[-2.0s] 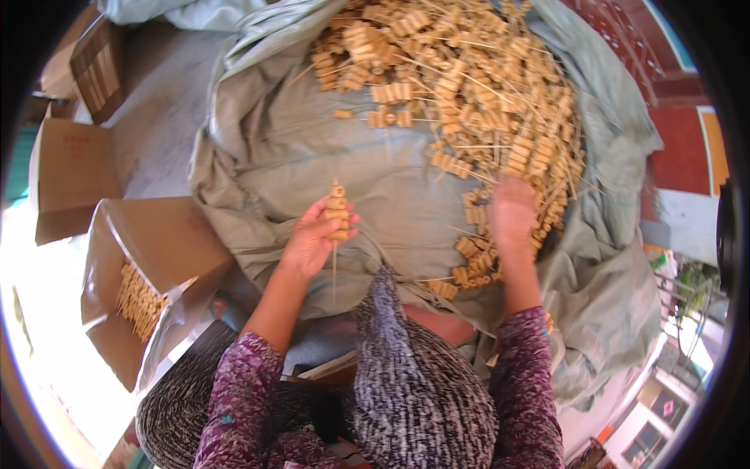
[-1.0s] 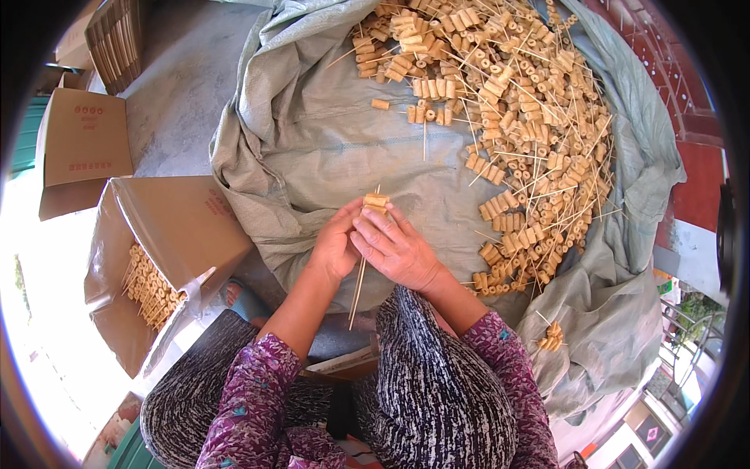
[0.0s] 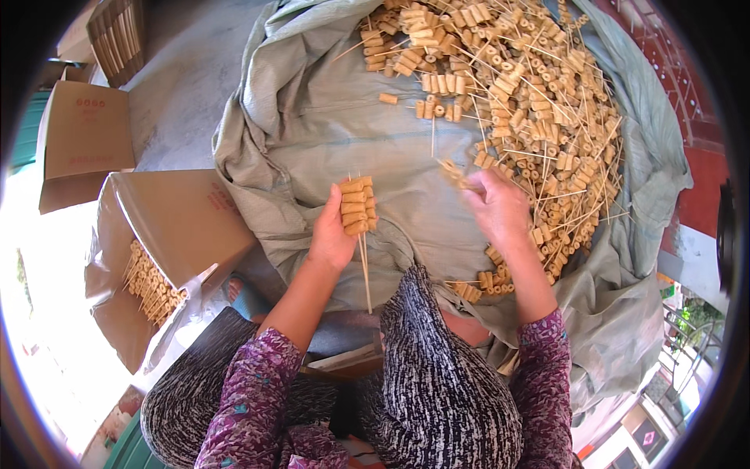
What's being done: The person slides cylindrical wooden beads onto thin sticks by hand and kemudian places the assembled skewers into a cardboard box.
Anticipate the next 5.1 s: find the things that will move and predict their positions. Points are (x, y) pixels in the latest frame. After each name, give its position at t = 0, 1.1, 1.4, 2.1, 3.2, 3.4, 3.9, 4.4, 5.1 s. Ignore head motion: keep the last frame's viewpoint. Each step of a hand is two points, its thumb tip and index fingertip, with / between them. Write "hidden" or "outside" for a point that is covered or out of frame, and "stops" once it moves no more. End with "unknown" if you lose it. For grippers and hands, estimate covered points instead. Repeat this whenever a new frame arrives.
bunch of tan bead skewers: (357, 205) (353, 202) (356, 201) (353, 204) (370, 203) (370, 204) (377, 200) (360, 199) (342, 196)
left hand: (330, 186)/(357, 179) (336, 185)/(356, 177) (339, 184)/(353, 176) (340, 188)/(355, 179) (354, 188)/(372, 180) (350, 190)/(372, 185) (363, 195)/(382, 187) (354, 192)/(367, 183) (324, 184)/(349, 172)
right hand: (472, 193)/(471, 182) (500, 187)/(502, 174) (494, 189)/(495, 174) (506, 192)/(506, 180) (375, 222)/(375, 187) (375, 222)/(383, 180) (386, 203)/(405, 175) (404, 221)/(406, 195) (483, 222)/(485, 211)

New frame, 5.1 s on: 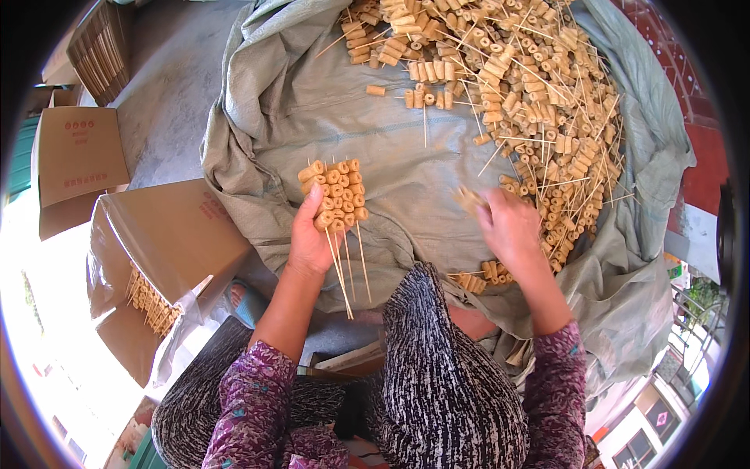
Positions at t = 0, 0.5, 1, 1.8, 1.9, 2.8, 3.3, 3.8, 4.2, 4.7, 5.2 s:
bunch of tan bead skewers: (335, 195) (354, 187) (352, 191) (136, 303) (171, 281) (204, 262) (196, 264) (203, 263) hidden hidden hidden
left hand: (315, 184)/(341, 169) (337, 185)/(355, 164) (335, 196)/(359, 172) (161, 327)/(117, 261) (187, 307)/(153, 250) (212, 293)/(196, 246) (197, 279)/(178, 233) (200, 270)/(191, 232) (193, 273)/(192, 251) (116, 261)/(102, 231) (376, 287)/(390, 259)
right hand: (483, 212)/(485, 201) (382, 187)/(383, 171) (386, 194)/(388, 177) (365, 247)/(362, 245) (366, 248)/(362, 245) (369, 247)/(363, 244) (368, 246)/(361, 242) (365, 250)/(357, 246) (358, 251)/(352, 245) (442, 214)/(440, 206) (523, 198)/(521, 193)

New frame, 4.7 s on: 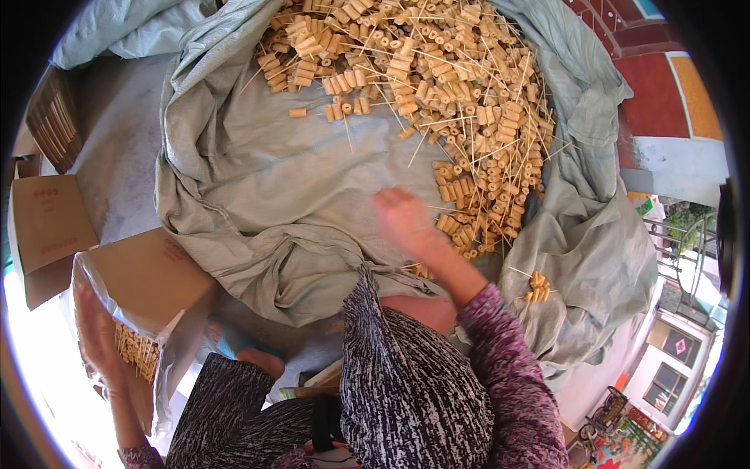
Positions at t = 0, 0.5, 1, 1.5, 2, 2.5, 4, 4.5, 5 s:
bunch of tan bead skewers: hidden hidden (355, 237) (318, 232) (329, 215) (320, 222) (301, 223) (271, 227) (280, 233)
left hand: (100, 312)/(83, 287) (324, 289)/(329, 260) (353, 241)/(354, 221) (311, 224)/(313, 211) (285, 212)/(314, 200) (317, 215)/(315, 202) (288, 206)/(294, 194) (257, 213)/(268, 200) (261, 220)/(277, 205)
right hand: (381, 211)/(377, 204) (460, 177)/(458, 172) (365, 243)/(366, 228) (473, 172)/(478, 175) (365, 252)/(359, 259) (346, 260)/(342, 268) (319, 256)/(321, 267) (405, 207)/(407, 197) (460, 194)/(456, 186)

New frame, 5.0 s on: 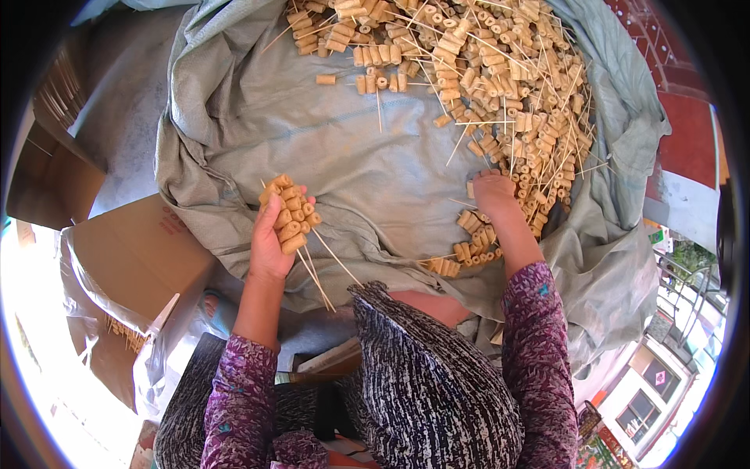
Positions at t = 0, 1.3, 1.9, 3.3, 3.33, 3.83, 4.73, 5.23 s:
bunch of tan bead skewers: (289, 212) (321, 206) (298, 198) (295, 206) (296, 207) (309, 205) (325, 209) (336, 211)
left hand: (270, 196)/(289, 180) (291, 187)/(316, 175) (279, 189)/(298, 170) (277, 192)/(303, 174) (276, 194)/(302, 174) (278, 205)/(296, 174) (305, 221)/(314, 171) (349, 235)/(316, 176)
right hand: (483, 191)/(479, 182) (328, 197)/(334, 186) (428, 200)/(431, 194) (358, 189)/(357, 183) (357, 192)/(356, 185) (341, 197)/(339, 176) (361, 190)/(344, 176) (382, 184)/(350, 162)

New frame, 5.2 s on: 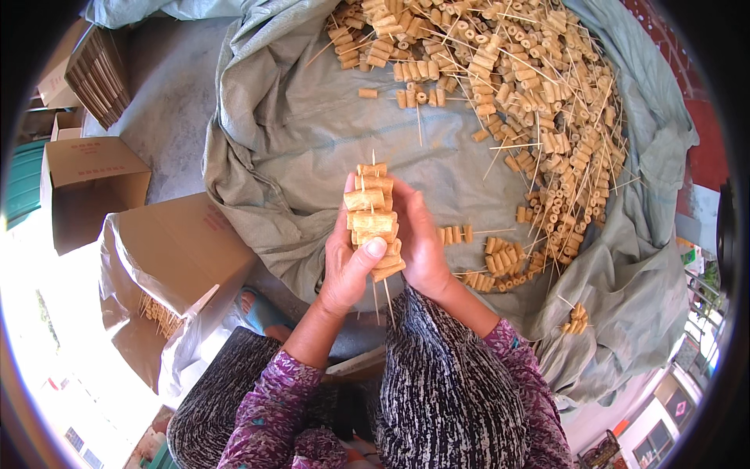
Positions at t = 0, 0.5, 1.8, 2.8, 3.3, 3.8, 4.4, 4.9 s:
bunch of tan bead skewers: (374, 219) (401, 222) (110, 330) (105, 364) (128, 311) (160, 263) (152, 261) (152, 256)
left hand: (384, 241)/(357, 185) (430, 271)/(363, 187) (137, 339)/(76, 307) (131, 364)/(79, 352) (156, 319)/(107, 298) (174, 284)/(151, 237) (172, 272)/(135, 238) (164, 261)/(144, 236)
right hand: (418, 195)/(389, 173) (438, 198)/(397, 172) (370, 253)/(364, 247) (189, 249)/(192, 245) (202, 269)/(200, 260) (213, 279)/(200, 267) stops

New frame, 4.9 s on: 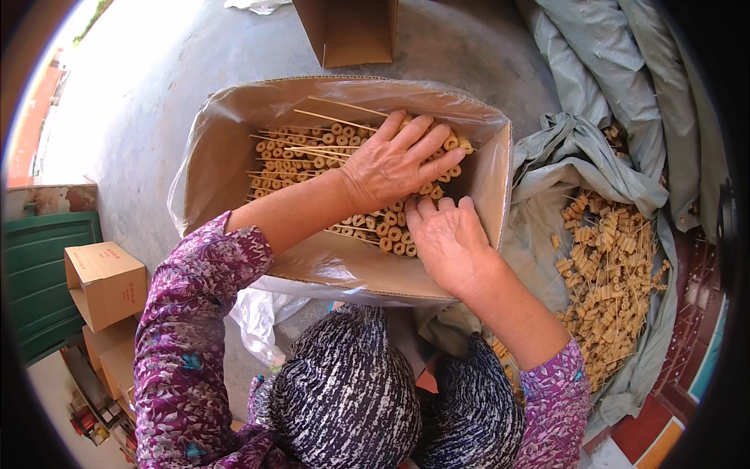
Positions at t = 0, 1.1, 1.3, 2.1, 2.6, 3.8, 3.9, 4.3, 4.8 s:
bunch of tan bead skewers: (436, 161) (432, 166) (431, 169) (429, 159) (416, 155) stops
left hand: (425, 171)/(461, 149) (416, 186)/(440, 140) (416, 190)/(436, 143) (415, 185)/(428, 148) (361, 135)/(367, 126) (376, 155)/(398, 135) (373, 156)/(397, 137) (363, 158)/(377, 144) (382, 174)/(384, 164)
right hand: (432, 233)/(420, 208) (429, 233)/(424, 218) (428, 235)/(423, 220) (431, 226)/(426, 208) (433, 221)/(423, 188) (431, 216)/(425, 198) (433, 215)/(424, 195) (444, 230)/(437, 192) (530, 292)/(530, 273)

